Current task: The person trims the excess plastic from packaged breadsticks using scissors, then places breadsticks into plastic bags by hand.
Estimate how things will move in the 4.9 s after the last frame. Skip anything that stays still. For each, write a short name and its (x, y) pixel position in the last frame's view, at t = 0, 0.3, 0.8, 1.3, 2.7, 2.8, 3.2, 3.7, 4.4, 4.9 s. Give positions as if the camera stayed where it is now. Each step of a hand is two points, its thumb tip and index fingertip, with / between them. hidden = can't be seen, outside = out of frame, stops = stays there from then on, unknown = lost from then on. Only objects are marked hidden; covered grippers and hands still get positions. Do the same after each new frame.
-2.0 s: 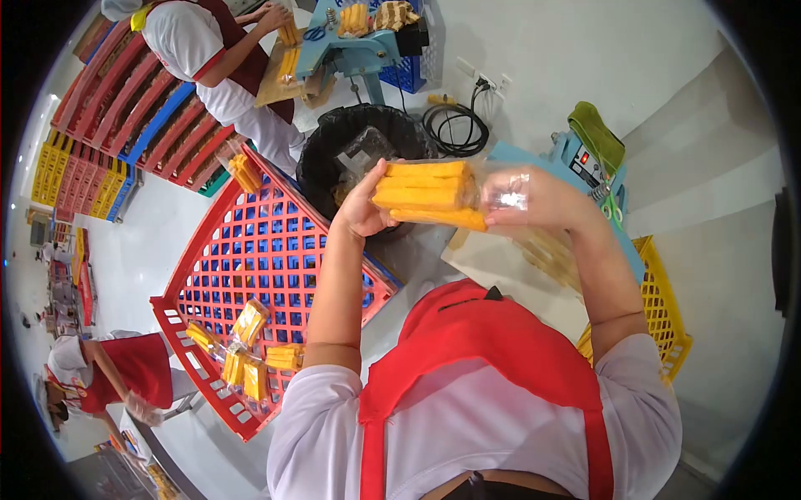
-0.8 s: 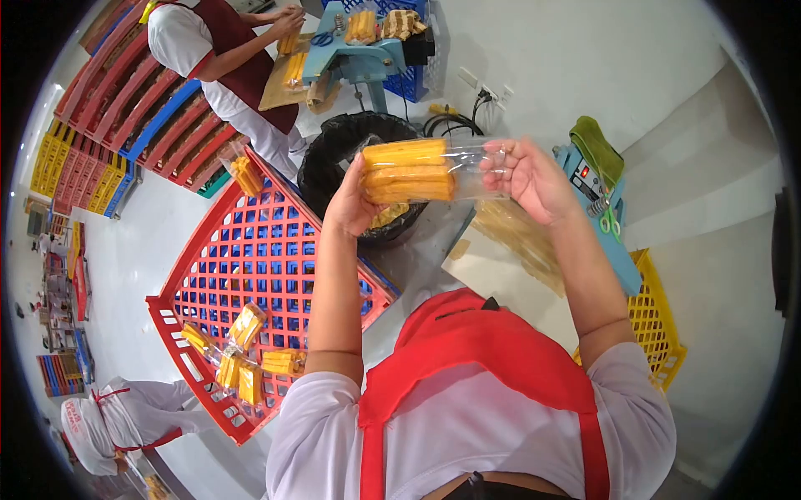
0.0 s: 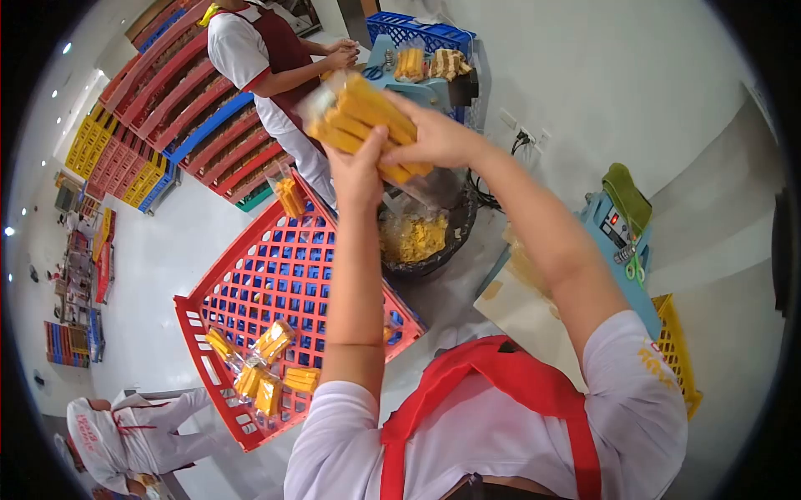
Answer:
clear bag of breadsticks: (369, 130) (341, 79) (385, 127) (406, 190) (326, 451) (311, 456) (287, 471) (288, 478) outside outside
green-handled scissors: (633, 261) (633, 261) (633, 261) (633, 261) (633, 261) (633, 261) hidden hidden (629, 314) outside
left hand: (380, 130)/(348, 107) (361, 83)/(333, 56) (390, 119)/(367, 96) (384, 177)/(409, 166) (309, 450)/(310, 434) (300, 455)/(300, 439) (282, 469)/(285, 445) (265, 488)/(256, 473) outside outside
right hand: (386, 161)/(374, 93) (357, 119)/(354, 43) (395, 148)/(379, 92) (421, 148)/(416, 164) (448, 368)/(442, 361) (464, 373)/(456, 363) (627, 278)/(631, 265) (629, 249)/(633, 229) (634, 320)/(640, 279) outside

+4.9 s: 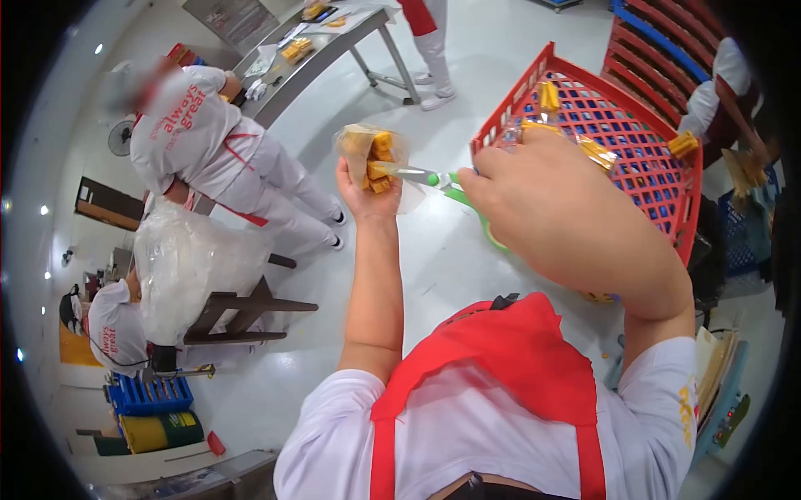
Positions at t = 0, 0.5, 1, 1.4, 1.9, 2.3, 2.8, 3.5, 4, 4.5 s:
clear bag of breadsticks: (372, 160) (295, 125) (285, 88) (274, 72) (263, 74) (261, 65) (261, 67) (253, 84) (251, 83) (248, 89)
green-handled scissors: (441, 180) (320, 101) (295, 57) (272, 48) (265, 30) (274, 7) (269, 20) (255, 51) (261, 55) (256, 51)
short broken breadstick: hidden hidden hidden hidden (269, 59) (271, 42) (272, 41) (262, 68) stops
left hand: (345, 152)/(358, 138) (275, 138)/(284, 119) (271, 98)/(278, 88) (259, 79)/(270, 70) (250, 83)/(256, 74) (250, 71)/(257, 65) (250, 71)/(257, 67) (241, 91)/(248, 84) (240, 89)/(246, 84) (239, 94)/(243, 92)
right hand: (516, 216)/(490, 188) (364, 124)/(354, 111) (324, 74)/(319, 70) (295, 59)/(293, 56) (289, 34)/(289, 34) (298, 10)/(294, 14) (287, 25)/(289, 28) (262, 60)/(267, 65) (282, 67)/(282, 68) (236, 83)/(237, 83)

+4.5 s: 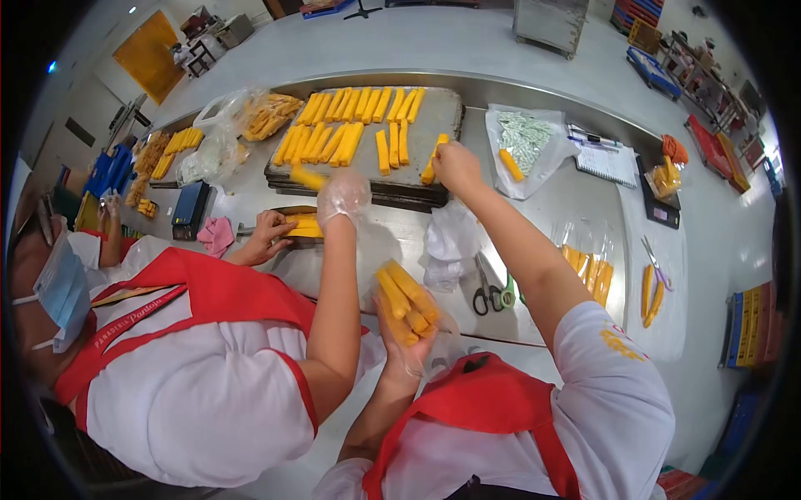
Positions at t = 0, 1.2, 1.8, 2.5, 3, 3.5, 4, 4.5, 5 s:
clear bag of breadsticks: (407, 304) (426, 256) (440, 247) (463, 254) (485, 269) (472, 275) (535, 282) (564, 341) (428, 379)
green-handled scissors: (509, 287) (509, 287) (509, 287) (509, 287) (509, 287) (509, 287) (509, 287) (509, 287) (523, 274)
whole yellow breadstick: (436, 159) (501, 304) (488, 262) (514, 261) hidden hidden hidden hidden hidden
left hand: (378, 294)/(397, 281) (385, 246)/(409, 225) (396, 257)/(426, 218) (392, 243)/(422, 212) (426, 244)/(432, 218) (412, 264)/(426, 251) (464, 263)/(484, 249) (538, 365)/(542, 291) (442, 405)/(400, 341)
right hand: (436, 157)/(440, 157) (559, 340)/(561, 320) (524, 296)/(533, 279) (545, 301)/(552, 275) (537, 326)/(533, 283) (554, 302)/(541, 294) (603, 286)/(593, 315) (593, 315)/(594, 346) (514, 288)/(517, 263)

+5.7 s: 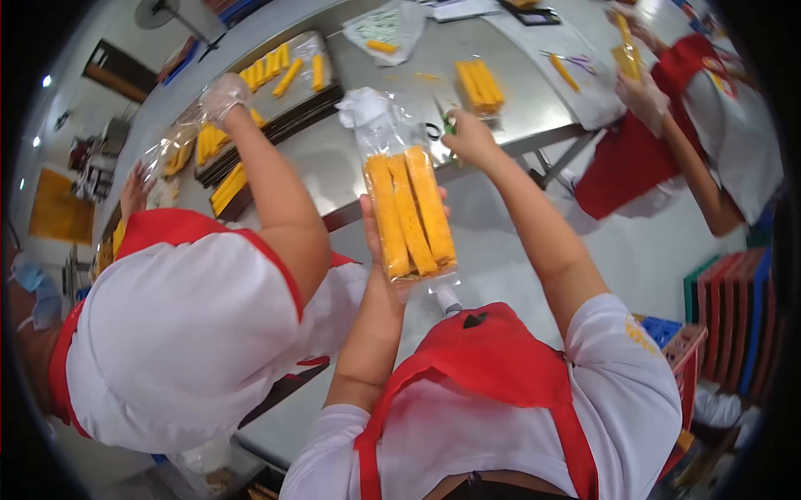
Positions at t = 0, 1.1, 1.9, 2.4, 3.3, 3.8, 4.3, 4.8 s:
clear bag of breadsticks: (407, 206) outside outside outside hidden hidden hidden hidden
green-handled scissors: (447, 120) outside outside outside outside stops
left hand: (357, 198)/(418, 170) outside outside unknown
right hand: (446, 137)/(451, 119) outside outside outside unknown

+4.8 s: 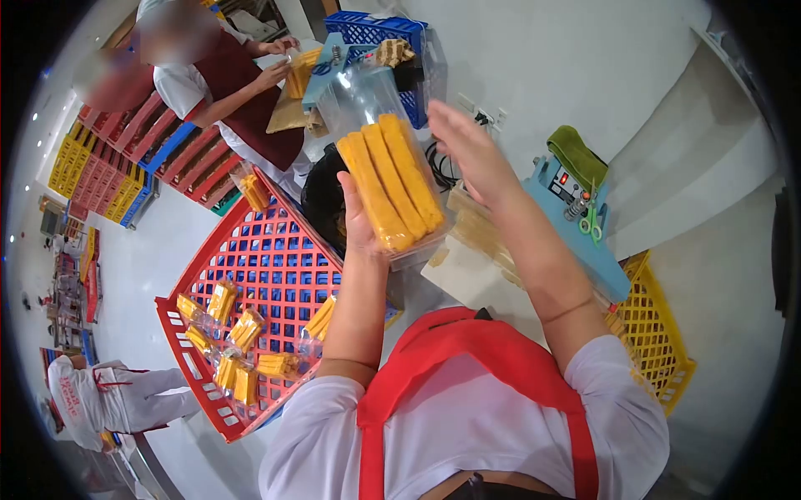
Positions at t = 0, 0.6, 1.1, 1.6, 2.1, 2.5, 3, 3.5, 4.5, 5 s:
clear bag of breadsticks: (387, 179) (448, 180) (424, 187) (477, 217) (490, 249) (498, 276) (497, 286) (499, 285) (505, 287) (479, 264)
left hand: (342, 174)/(398, 145) (437, 151)/(463, 141) (412, 168)/(437, 165) (471, 229)/(462, 196) (480, 241)/(478, 235) (487, 267)/(489, 265) (503, 246)/(505, 251) (501, 244)/(508, 241) (515, 257)/(522, 253) (491, 230)/(492, 224)
right hand: (424, 130)/(420, 111) (457, 130)/(469, 104) (428, 144)/(421, 151) (484, 234)/(500, 198) (510, 245)/(505, 242) (519, 272)/(517, 269) (528, 261)/(527, 259) (526, 246)/(532, 245) (530, 262)/(527, 266) (508, 236)/(508, 238)

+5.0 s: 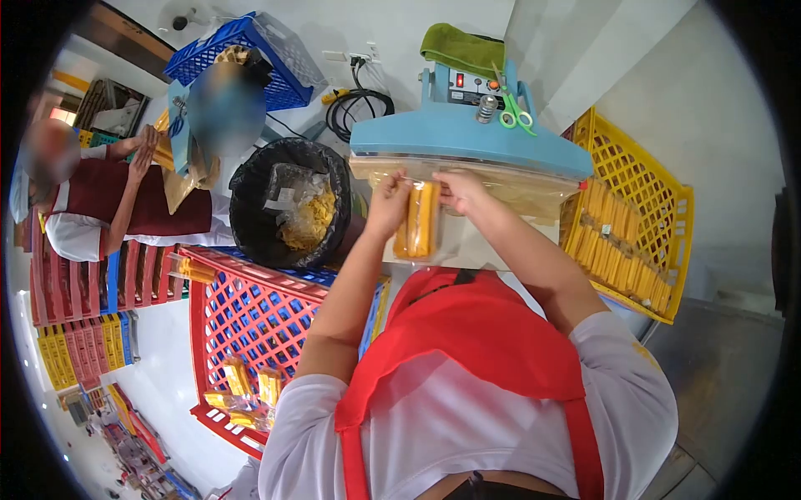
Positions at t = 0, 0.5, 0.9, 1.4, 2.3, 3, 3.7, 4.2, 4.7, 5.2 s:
clear bag of breadsticks: (418, 217) (393, 207) (391, 201) stops
green cloth: (463, 50) (463, 50) (463, 50) (463, 50) (463, 50) (462, 48) (375, 67) (351, 108) (483, 7) (456, 43)
left hand: (408, 181)/(407, 172) (380, 179)/(370, 167) (392, 238)/(373, 199) (392, 241)/(364, 200) (437, 61)/(442, 40) (451, 55)/(451, 40) (332, 38)/(347, 22) (288, 79)/(320, 68) (374, 147)/(355, 133) (416, 233)/(367, 202)
right hand: (431, 173)/(432, 174) (405, 186)/(412, 177) (397, 181)/(411, 169) (407, 181)/(419, 161) (503, 87)/(510, 71) (498, 91)/(511, 75) (413, 41)/(396, 40) (336, 111)/(313, 115) outside (459, 65)/(455, 58)

